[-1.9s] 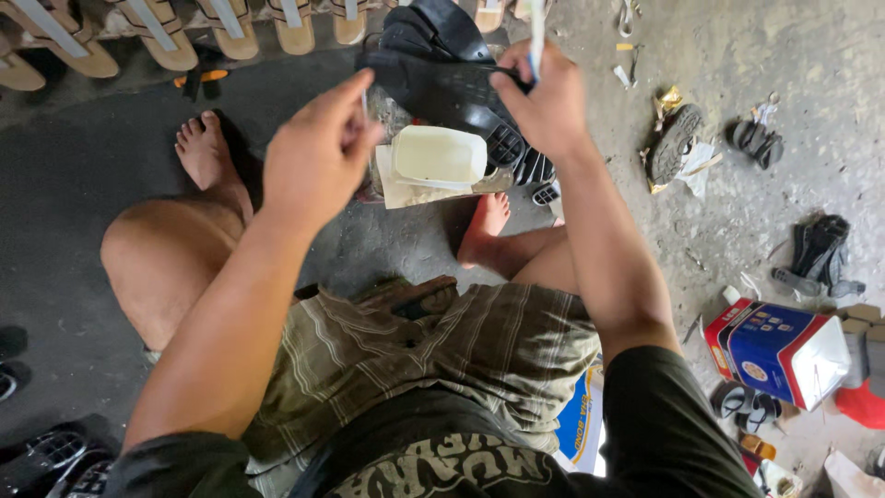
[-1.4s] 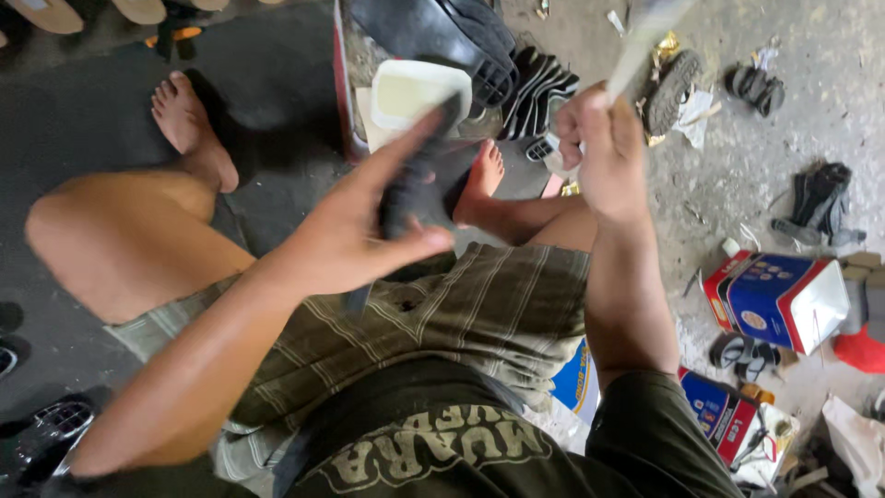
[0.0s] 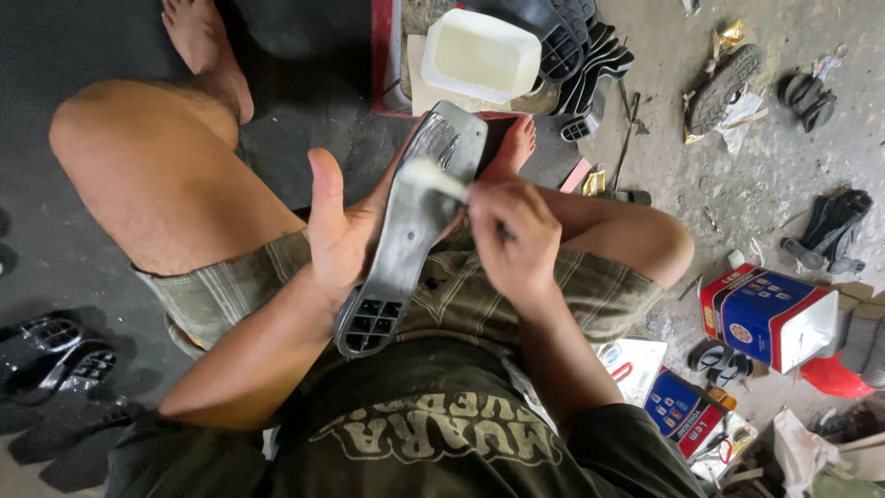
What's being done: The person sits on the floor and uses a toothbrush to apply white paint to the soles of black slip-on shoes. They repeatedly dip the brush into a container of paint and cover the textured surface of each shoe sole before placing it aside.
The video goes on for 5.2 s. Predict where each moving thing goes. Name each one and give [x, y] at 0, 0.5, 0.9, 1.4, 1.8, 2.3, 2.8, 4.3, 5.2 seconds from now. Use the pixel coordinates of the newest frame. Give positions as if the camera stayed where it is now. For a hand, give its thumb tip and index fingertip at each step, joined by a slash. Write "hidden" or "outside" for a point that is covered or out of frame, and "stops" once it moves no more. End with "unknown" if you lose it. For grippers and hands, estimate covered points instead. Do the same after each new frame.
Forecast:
white and blue toothbrush: [463, 192] [526, 162] [514, 144] [531, 174] [479, 211] [502, 65] [533, 135] [452, 198] [514, 223]
black shoe sole with grid heel: [411, 228] [420, 228] [418, 229] [413, 228] [403, 225] [401, 194] [375, 136] [403, 169] [417, 118]
left hand: [303, 154]/[439, 139] [288, 157]/[442, 135] [282, 157]/[436, 146] [254, 158]/[422, 153] [244, 151]/[412, 138] [296, 134]/[402, 141] [241, 131]/[368, 103] [255, 161]/[410, 130] [405, 239]/[417, 146]
right hand: [480, 202]/[479, 192] [529, 184]/[532, 167] [517, 182]/[518, 167] [550, 197]/[547, 173] [511, 220]/[507, 210] [525, 81]/[518, 69] [556, 149]/[550, 135] [472, 207]/[467, 196] [467, 246]/[472, 207]

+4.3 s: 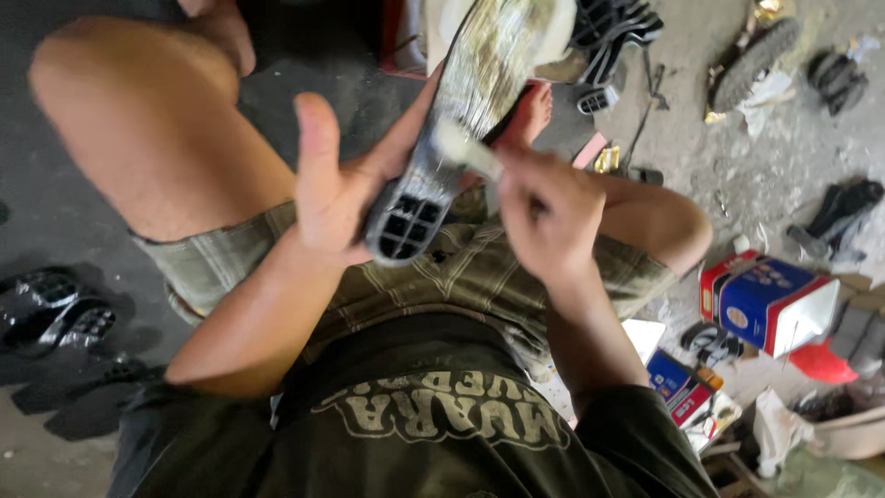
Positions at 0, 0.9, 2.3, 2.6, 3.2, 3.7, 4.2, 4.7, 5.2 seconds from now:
white and blue toothbrush: [488, 163] [552, 194] [528, 183] [475, 253] [503, 119] [449, 33] [435, 57] [474, 35] outside
black shoe sole with grid heel: [456, 125] [480, 66] [341, 268] [363, 262] [26, 121] outside [180, 429] [169, 459] hidden
left hand: [287, 106]/[450, 84] [441, 204]/[458, 102] [432, 186]/[392, 168] [415, 188]/[384, 180] [153, 175]/[118, 82] outside [151, 418]/[209, 396] [126, 302]/[103, 292] outside
right hand: [509, 174]/[505, 162] [500, 216]/[507, 175] [533, 187]/[545, 181] [497, 233]/[503, 223] [526, 136]/[529, 127] [470, 54]/[468, 45] [435, 61]/[434, 55] [472, 62]/[482, 44] outside

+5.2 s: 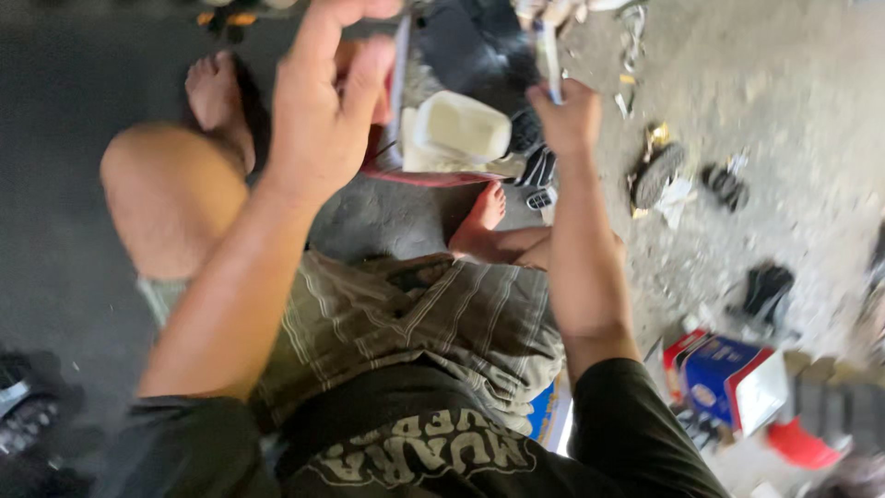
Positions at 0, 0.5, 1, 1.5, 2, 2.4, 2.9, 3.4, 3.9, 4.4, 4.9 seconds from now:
white and blue toothbrush: [550, 62] [512, 67] [532, 60] [482, 182] [463, 116] [519, 178] [460, 223] [496, 208] [487, 214] [480, 221] [480, 184]
black shoe sole with grid heel: [477, 48] [537, 7] [545, 27] [413, 155] [387, 315] [365, 281] [422, 268] [418, 279] [400, 282] [387, 282] [373, 292]
left hand: [384, 60]/[371, 18] [443, 116]/[437, 72] [428, 121]/[423, 81] [365, 155]/[418, 133] [358, 260]/[399, 249] [285, 215]/[380, 213] [317, 212]/[416, 188] [304, 219]/[423, 209] [278, 227]/[408, 234] [256, 223]/[394, 230] [299, 240]/[376, 246]
right hand: [527, 76]/[539, 76] [506, 91]/[524, 78] [526, 80]/[535, 77] [447, 220]/[448, 204] [480, 127]/[471, 117] [528, 179]/[525, 172] [470, 234]/[472, 223] [497, 224]/[500, 212] [488, 229]/[492, 218] [495, 236]/[498, 223] [496, 196]/[496, 191]

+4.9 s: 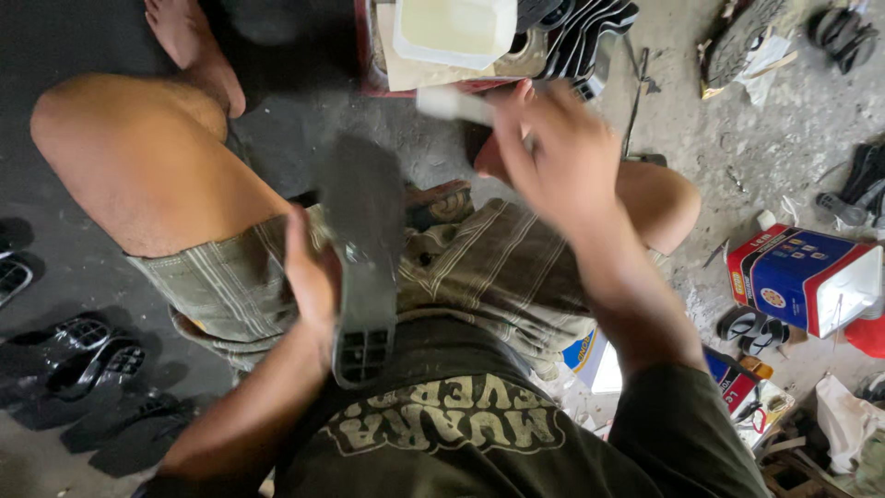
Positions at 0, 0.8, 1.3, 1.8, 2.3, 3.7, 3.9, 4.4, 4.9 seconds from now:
white and blue toothbrush: [477, 111] [445, 197] [455, 166] [435, 224] [486, 154] [478, 9] [506, 6] [481, 182] [471, 206]
black shoe sole with grid heel: [365, 260] [375, 173] [414, 200] [384, 170] [412, 191] [317, 71] [319, 83] [346, 93] [214, 133]
left hand: [285, 206]/[376, 195] [207, 170]/[376, 124] [252, 186]/[406, 148] [224, 213]/[371, 109] [241, 209]/[391, 133] [335, 180]/[344, 130] [342, 200]/[341, 141] [392, 236]/[381, 177] [391, 246]/[349, 168]
right hand: [499, 123]/[498, 116] [467, 186]/[464, 170] [474, 179]/[470, 167] [453, 225]/[451, 217] [498, 178]/[499, 165] [499, 5]/outside [530, 28]/[525, 20] [491, 188]/[489, 177] [490, 200]/[497, 191]

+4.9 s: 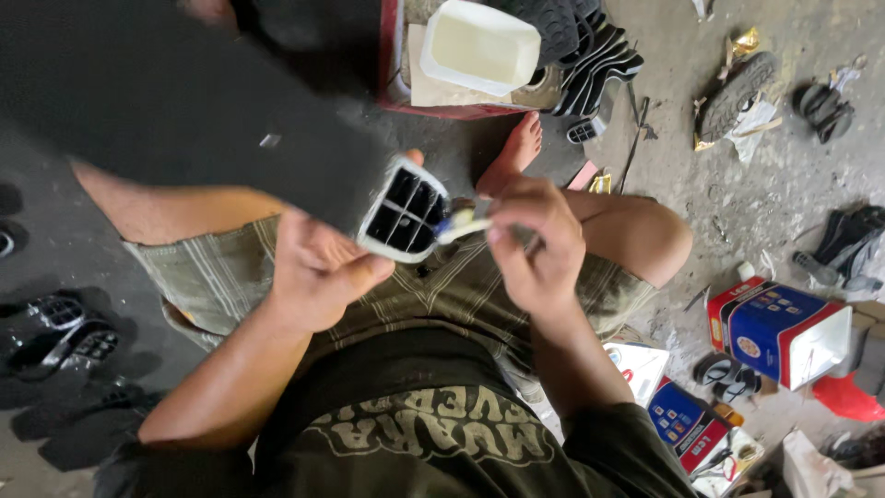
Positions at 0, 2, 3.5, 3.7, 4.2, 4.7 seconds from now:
white and blue toothbrush: [474, 225] hidden outside outside outside outside
black shoe sole with grid heel: [235, 125] [94, 279] hidden hidden hidden hidden
left hand: [393, 255]/[363, 174] [2, 306]/[47, 269] outside [401, 41]/[405, 12] [441, 53]/[457, 38] [445, 50]/outside
right hand: [493, 222]/[501, 214] [409, 135]/[417, 128] [577, 2]/outside outside outside outside

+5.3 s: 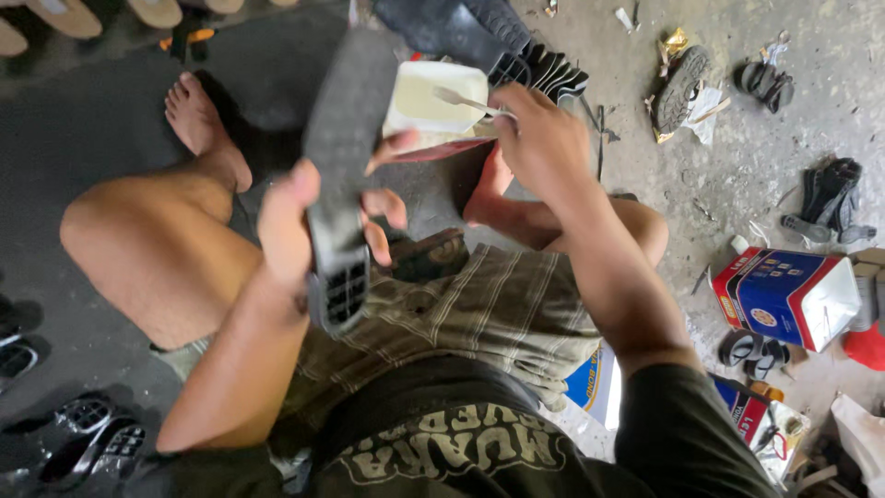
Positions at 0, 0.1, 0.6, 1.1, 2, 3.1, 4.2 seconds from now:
white and blue toothbrush: [481, 107] [456, 92] [520, 141] [459, 138] [433, 202] [473, 172] [514, 139]
black shoe sole with grid heel: [343, 180] [327, 169] [348, 195] [399, 225] [390, 217] [379, 217] [378, 155]
left hand: [303, 168]/[377, 123] [280, 152]/[364, 113] [298, 157]/[360, 126] [295, 154]/[402, 117] [263, 151]/[396, 113] [232, 152]/[403, 141] [240, 140]/[372, 117]
right hand: [503, 115]/[501, 101] [479, 109]/[470, 94] [532, 135]/[520, 126] [466, 164]/[466, 144] [453, 203]/[452, 196] [496, 179]/[493, 165] [524, 156]/[518, 141]

